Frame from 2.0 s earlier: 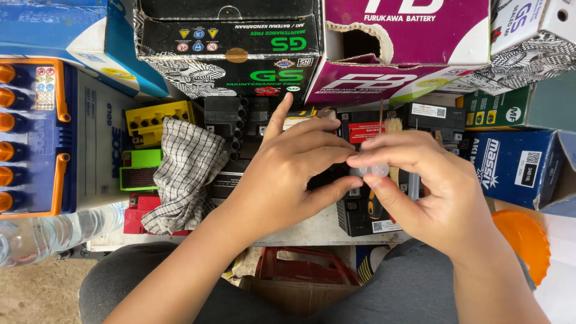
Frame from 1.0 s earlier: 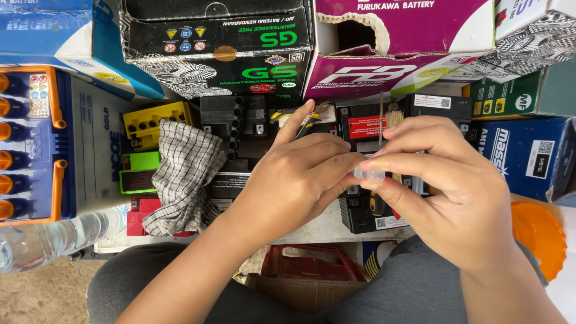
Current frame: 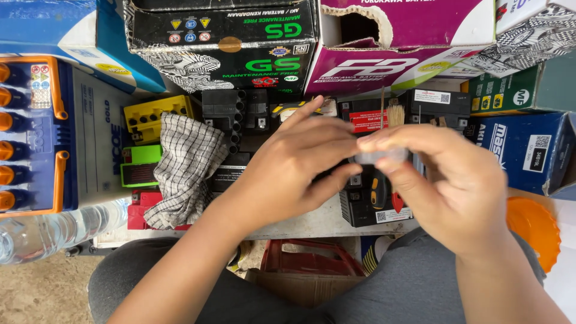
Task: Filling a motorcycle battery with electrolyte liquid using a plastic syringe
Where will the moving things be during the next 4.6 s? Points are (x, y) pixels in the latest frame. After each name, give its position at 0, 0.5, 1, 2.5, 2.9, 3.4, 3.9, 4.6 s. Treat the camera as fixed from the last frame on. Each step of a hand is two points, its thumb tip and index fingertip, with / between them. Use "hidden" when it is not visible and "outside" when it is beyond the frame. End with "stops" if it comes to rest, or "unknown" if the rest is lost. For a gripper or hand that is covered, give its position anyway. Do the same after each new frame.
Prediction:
clear needleless plastic syringe: (378, 157) (392, 135) (366, 153) (362, 158) (359, 156) (363, 141) (349, 151) (343, 152)
left hand: (359, 170)/(363, 147) (315, 131)/(348, 92) (322, 137)/(350, 95) (349, 170)/(359, 150) (296, 135)/(315, 115) (296, 130)/(312, 106) stops
right hand: (384, 158)/(377, 148) (424, 119)/(423, 113) (377, 151)/(371, 140) (351, 178)/(351, 135) (355, 163)/(339, 147) (359, 160)/(418, 84) (352, 164)/(369, 126) (353, 156)/(358, 133)

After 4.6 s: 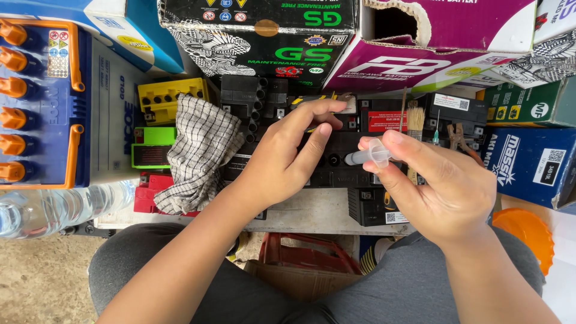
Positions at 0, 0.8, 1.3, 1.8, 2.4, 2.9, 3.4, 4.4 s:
clear needleless plastic syringe: (373, 155) (367, 153) (365, 155) (357, 160) (398, 154) (497, 258) outside (525, 272)
left hand: (326, 128)/(343, 108) (326, 130)/(343, 109) (325, 130)/(343, 110) (326, 129)/(342, 110) (328, 130)/(343, 111) (330, 179)/(335, 161) outside (500, 285)/(502, 265)
right hand: (381, 159)/(392, 137) (369, 157)/(387, 130) (372, 157)/(378, 135) (364, 163)/(356, 144) (394, 163)/(418, 129) (464, 250)/outside outside (514, 271)/(524, 266)

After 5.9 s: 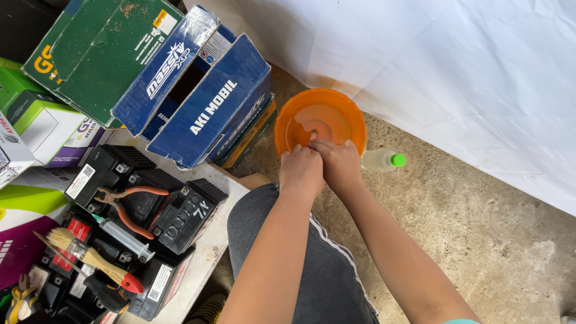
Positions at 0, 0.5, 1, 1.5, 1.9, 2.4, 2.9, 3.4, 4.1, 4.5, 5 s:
clear needleless plastic syringe: (313, 141) (313, 142) (312, 146) (309, 148) (306, 148) (297, 171) (244, 206) outside outside outside outside
left hand: (313, 173)/(312, 156) (313, 168)/(315, 165) (310, 172)/(313, 171) (308, 178)/(310, 177) (304, 188)/(302, 181) (270, 227)/(262, 199) (216, 310)/(194, 277) outside outside outside outside
right hand: (323, 151)/(310, 148) (321, 146)/(312, 143) (318, 146)/(313, 142) (317, 147)/(311, 143) (312, 148)/(306, 146) (293, 171)/(293, 165) (236, 210)/(237, 197) outside outside outside outside

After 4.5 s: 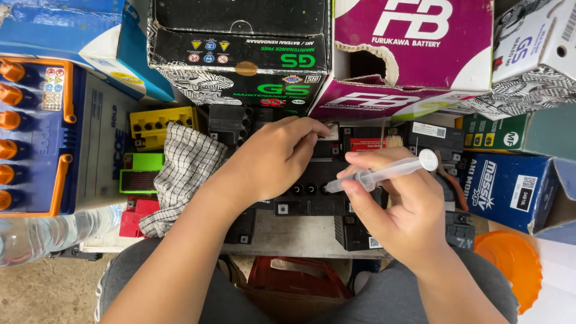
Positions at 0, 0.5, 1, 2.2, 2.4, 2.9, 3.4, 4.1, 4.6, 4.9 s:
clear needleless plastic syringe: (376, 176) (378, 183) (370, 186) (351, 189) (350, 188) (348, 188) (345, 188) (339, 187) (334, 188) (329, 189)
right hand: (349, 181)/(349, 158) (348, 185)/(351, 166) (342, 190)/(341, 169) (336, 201)/(374, 180) (339, 200)/(377, 177) (336, 199)/(371, 176) (337, 198)/(363, 174) (333, 194)/(346, 173) (334, 194)/(342, 175) (331, 192)/(336, 175)

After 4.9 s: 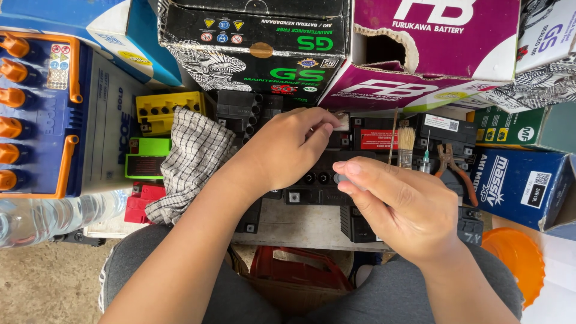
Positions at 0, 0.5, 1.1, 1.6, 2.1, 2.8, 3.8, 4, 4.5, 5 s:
clear needleless plastic syringe: (345, 178) (342, 178) (348, 181) (357, 178) (366, 174) (496, 233) outside (533, 315) (513, 284) (506, 269)
left hand: (328, 126)/(340, 126) (329, 126)/(339, 126) (328, 127)/(339, 126) (328, 125)/(339, 125) (330, 125)/(337, 127) (360, 152)/(392, 148) outside/(539, 318) (506, 319)/(516, 294) (498, 298)/(503, 283) (486, 288)/(490, 274)
right hand: (346, 182)/(355, 164) (348, 182)/(349, 169) (357, 187)/(348, 163) (348, 184)/(366, 163) (361, 183)/(375, 155) (487, 228)/(493, 218) outside/(550, 319) (520, 314)/(536, 307) (493, 283)/(501, 276) (491, 275)/(494, 266)

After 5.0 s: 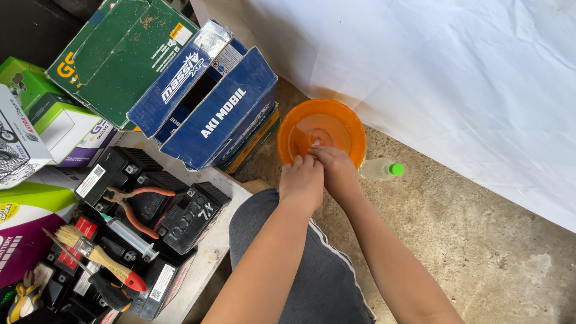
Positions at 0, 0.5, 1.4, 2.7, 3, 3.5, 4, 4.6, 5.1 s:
clear needleless plastic syringe: (316, 147) (317, 144) (315, 146) (312, 154) (302, 163) (239, 210) (35, 323) outside outside
left hand: (313, 183)/(315, 163) (314, 173)/(319, 155) (311, 171)/(315, 162) (309, 187)/(306, 176) (295, 202)/(290, 178) (217, 309)/(204, 288) outside outside outside
right hand: (319, 160)/(310, 154) (327, 157)/(315, 153) (326, 153)/(315, 147) (317, 157)/(314, 150) (307, 163)/(308, 163) (230, 211)/(225, 201) outside/(18, 317) outside outside

